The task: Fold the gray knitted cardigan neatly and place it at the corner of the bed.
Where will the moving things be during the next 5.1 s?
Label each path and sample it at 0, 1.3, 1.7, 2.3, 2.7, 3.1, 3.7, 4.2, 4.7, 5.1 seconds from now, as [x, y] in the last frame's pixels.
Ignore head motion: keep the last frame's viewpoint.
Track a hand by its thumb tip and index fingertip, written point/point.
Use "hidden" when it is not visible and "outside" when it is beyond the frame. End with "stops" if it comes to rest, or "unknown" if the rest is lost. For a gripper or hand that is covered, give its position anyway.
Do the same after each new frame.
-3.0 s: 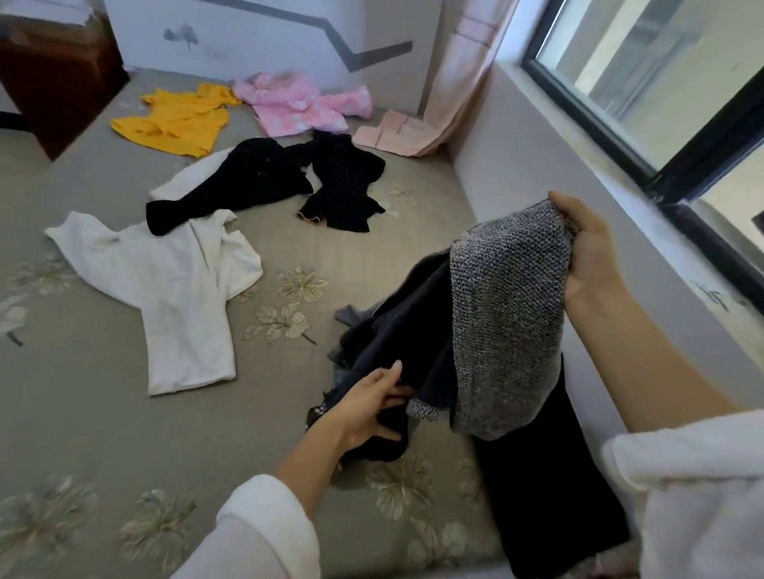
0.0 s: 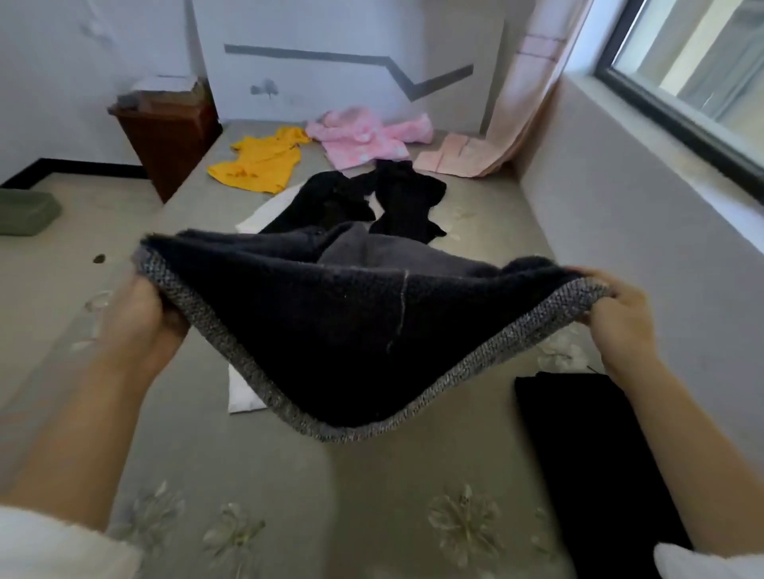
gray knitted cardigan: [364, 322] [379, 395] [375, 400] [365, 424] [361, 462] [365, 440] [367, 391] [368, 397] stops
left hand: [161, 247]/[198, 236] [360, 401]/[363, 366] [296, 400]/[295, 388] [227, 467]/[218, 462] [225, 505]/[195, 501] [284, 363]/[276, 376] [322, 292]/[311, 277] [350, 356]/[344, 340] [346, 349]/[342, 347] [354, 332]/[352, 334]
right hand: [586, 309]/[557, 272] [387, 419]/[381, 415] [414, 421]/[421, 414] [420, 476]/[436, 441] [405, 470]/[426, 474] [425, 366]/[430, 380] [426, 311]/[441, 303] [387, 340]/[395, 344] [367, 338]/[370, 329] [375, 346]/[375, 343]

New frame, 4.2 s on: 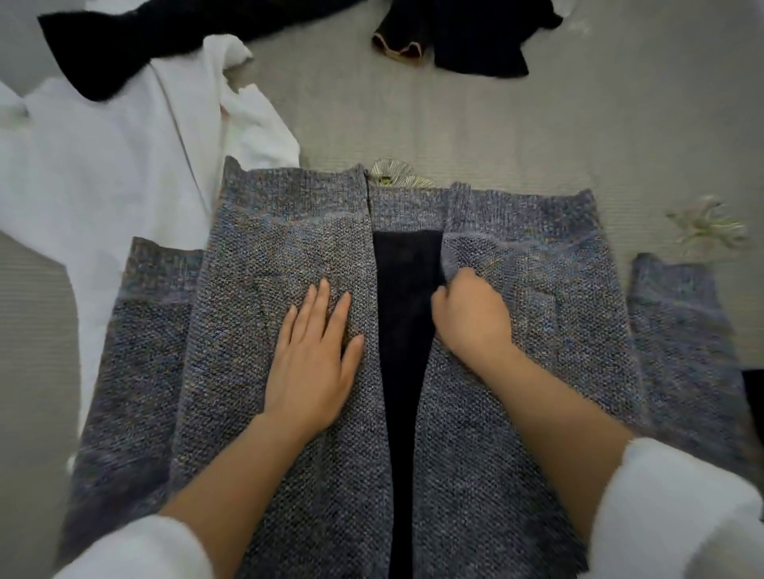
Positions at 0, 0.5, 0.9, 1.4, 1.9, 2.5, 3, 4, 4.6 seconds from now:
gray knitted cardigan: [403, 424] [388, 412] [391, 411] [401, 466] [406, 538] outside outside [431, 565] outside
left hand: [359, 333]/[344, 285] [349, 315]/[341, 297] [366, 264]/[362, 267] [368, 382]/[382, 353] outside outside unknown
right hand: [443, 284]/[460, 288] [399, 283]/[404, 256] [416, 296]/[415, 286] [436, 380]/[434, 350] outside outside outside outside outside

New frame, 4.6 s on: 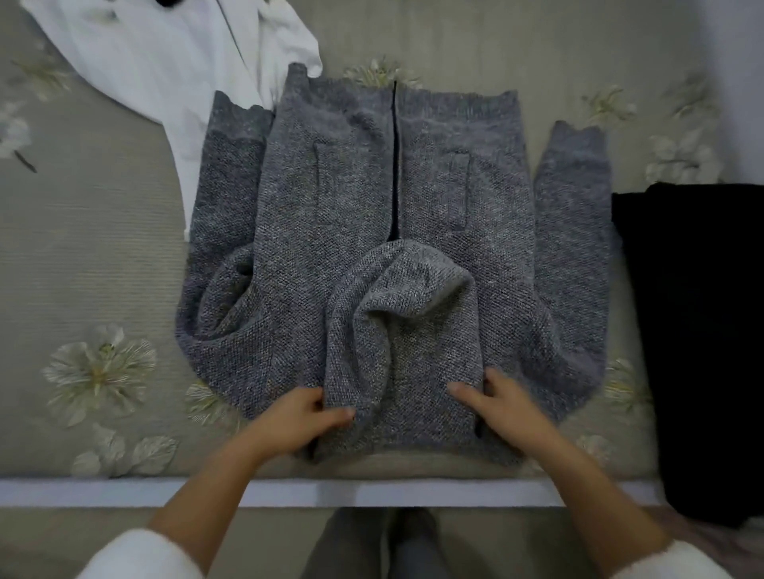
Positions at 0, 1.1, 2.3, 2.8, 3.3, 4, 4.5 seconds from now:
gray knitted cardigan: [396, 269] [408, 250] [439, 273] [405, 269] [394, 268] [366, 251] [335, 247]
left hand: [357, 412]/[339, 422] [405, 221]/[377, 180] [578, 379]/[559, 336] [544, 397]/[532, 372] [490, 408]/[500, 380] [191, 262]/[184, 280] [52, 302]/[58, 317]
right hand: [444, 380]/[453, 374] [506, 247]/[506, 244] outside [456, 245]/[452, 213] [470, 287]/[475, 248] [288, 313]/[286, 268] [251, 329]/[260, 286]

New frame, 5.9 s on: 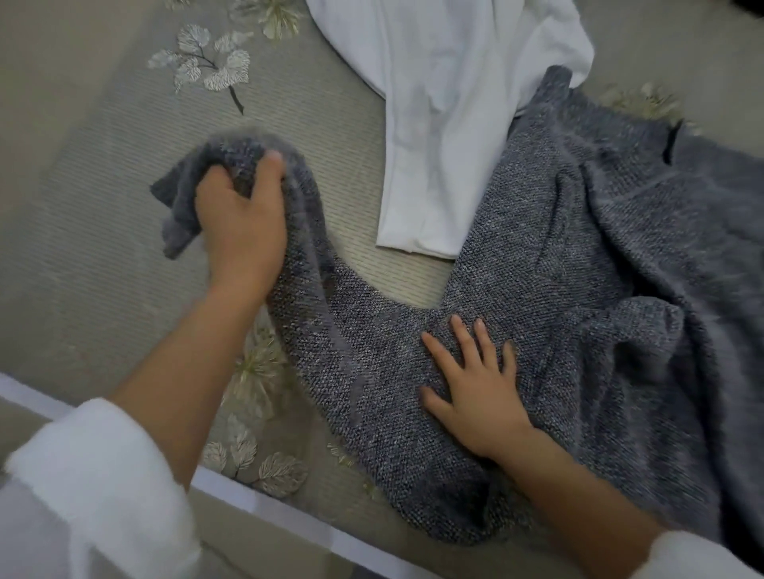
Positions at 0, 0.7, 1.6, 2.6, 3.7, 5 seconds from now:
gray knitted cardigan: [585, 328] [671, 361] [686, 361] [667, 372] outside [693, 423]
left hand: [269, 149]/[272, 167] [580, 394]/[562, 325] [604, 353]/[585, 298] [604, 522]/[589, 442] outside [648, 367]/[645, 316]
right hand: [420, 377]/[428, 322] [738, 372]/outside [670, 272]/[645, 252] [730, 511]/[763, 450] outside outside

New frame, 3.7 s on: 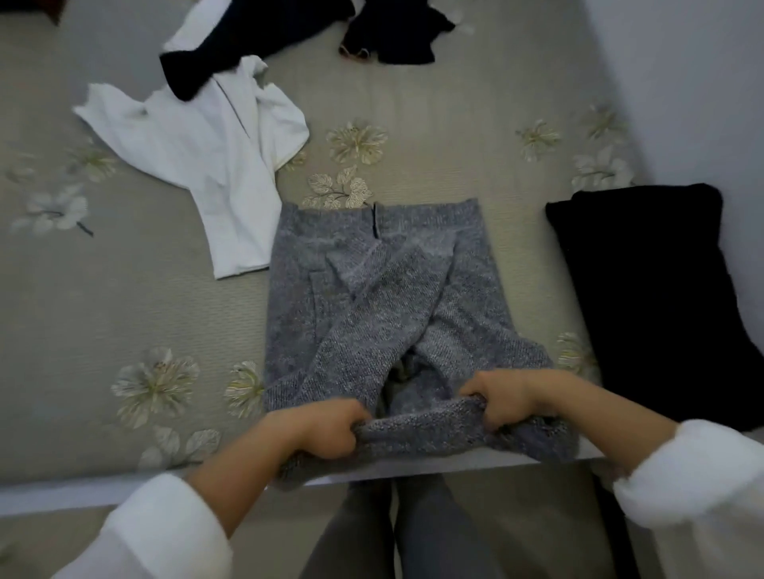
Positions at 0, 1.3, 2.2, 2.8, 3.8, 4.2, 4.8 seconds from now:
gray knitted cardigan: [400, 334] [388, 245] [387, 280] [391, 297] outside outside [745, 272]
left hand: [340, 436]/[364, 446] [358, 273]/[355, 249] [277, 313]/[239, 307] [304, 315]/[291, 303] [682, 183]/[695, 165] [698, 215]/[685, 173] [672, 279]/[672, 244]
right hand: [488, 423]/[457, 415] [430, 255]/[438, 236] [490, 274]/[501, 294] [489, 314]/[493, 313] outside [744, 416]/[760, 423] [646, 357]/[704, 335]

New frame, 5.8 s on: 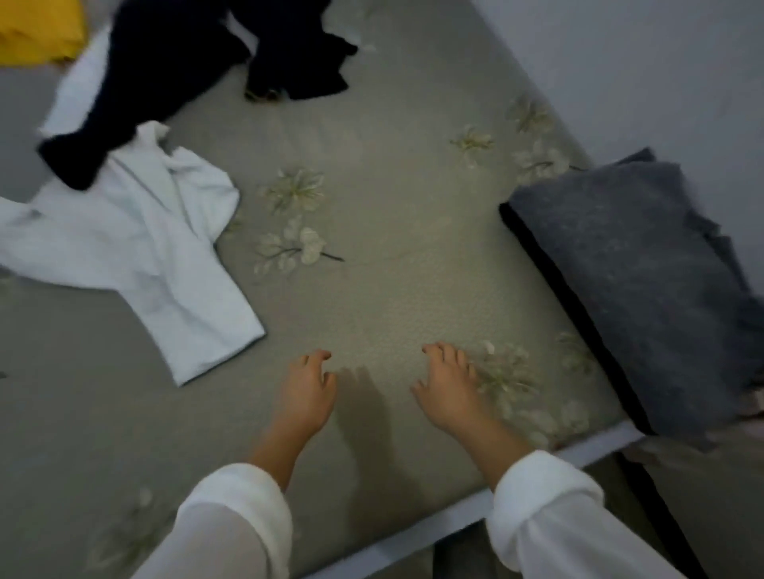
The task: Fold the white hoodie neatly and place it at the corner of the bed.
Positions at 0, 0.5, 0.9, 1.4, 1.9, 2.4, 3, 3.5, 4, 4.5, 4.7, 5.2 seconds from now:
white hoodie: [149, 245] [149, 245] [149, 246] [160, 353] [163, 400] [135, 417] [230, 454] [300, 387] [189, 337] [87, 233] [42, 161] outside
left hand: [330, 372]/[325, 352] [165, 409]/[147, 373] [174, 366]/[185, 359] [169, 520]/[168, 521] [38, 533]/[43, 540] [113, 354]/[132, 366] [147, 446]/[154, 438] outside unknown
right hand: [413, 377]/[423, 343] [240, 389]/[243, 355] [233, 336]/[219, 322] [210, 503]/[219, 503] [219, 371]/[263, 349] [178, 432]/[134, 425] [118, 547]/[69, 563] [228, 510]/[201, 552] unknown

